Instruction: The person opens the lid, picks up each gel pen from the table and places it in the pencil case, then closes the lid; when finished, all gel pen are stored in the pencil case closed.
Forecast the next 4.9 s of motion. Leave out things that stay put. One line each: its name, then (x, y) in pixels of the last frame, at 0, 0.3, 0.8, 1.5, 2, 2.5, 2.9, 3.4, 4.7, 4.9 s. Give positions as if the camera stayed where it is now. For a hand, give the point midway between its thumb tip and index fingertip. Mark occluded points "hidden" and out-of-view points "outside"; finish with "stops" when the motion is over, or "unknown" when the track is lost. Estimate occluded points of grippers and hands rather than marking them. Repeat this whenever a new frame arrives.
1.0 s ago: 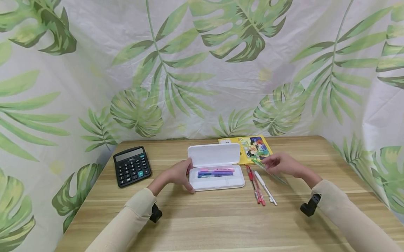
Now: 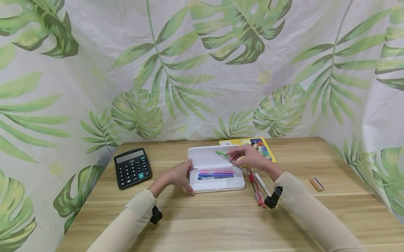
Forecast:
green gel pen: (233, 162) (223, 165) (217, 174) (216, 177) stops
right hand: (222, 159) (212, 163) (206, 172) (204, 174) (206, 173) (221, 171) (239, 171) (253, 176) (254, 181) (255, 181)

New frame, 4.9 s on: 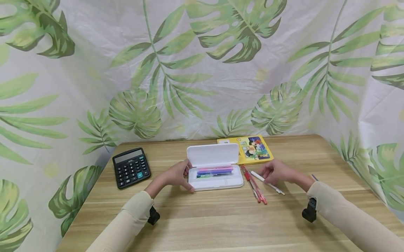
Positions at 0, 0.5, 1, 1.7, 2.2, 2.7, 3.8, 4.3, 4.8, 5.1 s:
white gel pen: (268, 183) (269, 182) (264, 178) (244, 170) (231, 163) (225, 163) (216, 170) (216, 173) stops
right hand: (253, 178) (255, 178) (253, 174) (233, 166) (219, 159) (213, 160) (204, 168) (205, 172) (205, 171) (210, 167)

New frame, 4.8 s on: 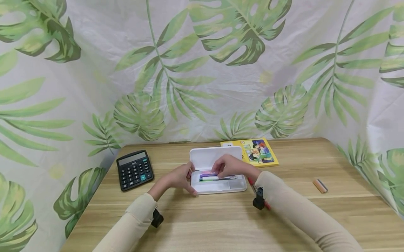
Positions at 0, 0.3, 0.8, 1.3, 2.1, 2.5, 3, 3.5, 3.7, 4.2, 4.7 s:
pink gel pen: (261, 193) (261, 193) (261, 193) (261, 193) (261, 193) (262, 192) (264, 190) (266, 186) (266, 185) (267, 185) (263, 183)
right hand: (208, 174) (213, 170) (228, 170) (241, 174) (249, 180) (247, 181) (249, 181) (253, 182) (253, 182) (255, 181) (251, 178)

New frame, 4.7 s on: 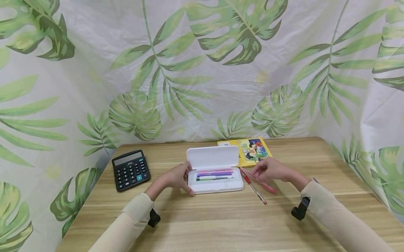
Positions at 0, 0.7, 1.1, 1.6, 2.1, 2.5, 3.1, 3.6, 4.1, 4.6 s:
pink gel pen: (259, 182) (241, 173) (232, 171) (220, 168) (216, 171) stops
right hand: (247, 177) (230, 170) (220, 167) (209, 166) (205, 170) (204, 171) (208, 169) (225, 170) (240, 176) (239, 180)

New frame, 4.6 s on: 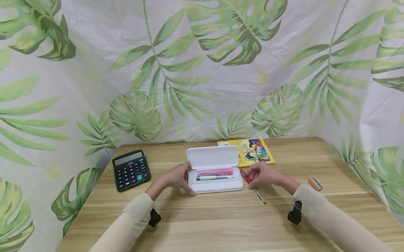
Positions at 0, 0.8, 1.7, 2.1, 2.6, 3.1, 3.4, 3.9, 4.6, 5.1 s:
red gel pen: (253, 187) (256, 185) (259, 183) (253, 178) (242, 173) (228, 166) (221, 165) (215, 166) (214, 169) (214, 169)
right hand: (239, 180) (243, 180) (246, 178) (241, 174) (230, 169) (217, 164) (209, 163) (203, 165) (202, 168) (203, 169)

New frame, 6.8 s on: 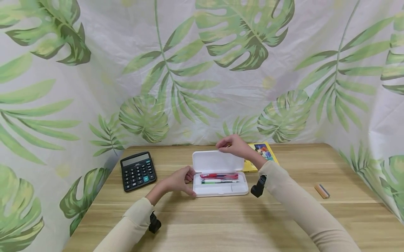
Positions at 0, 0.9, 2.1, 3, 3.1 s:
right hand: (210, 148) (210, 158) (212, 185) stops

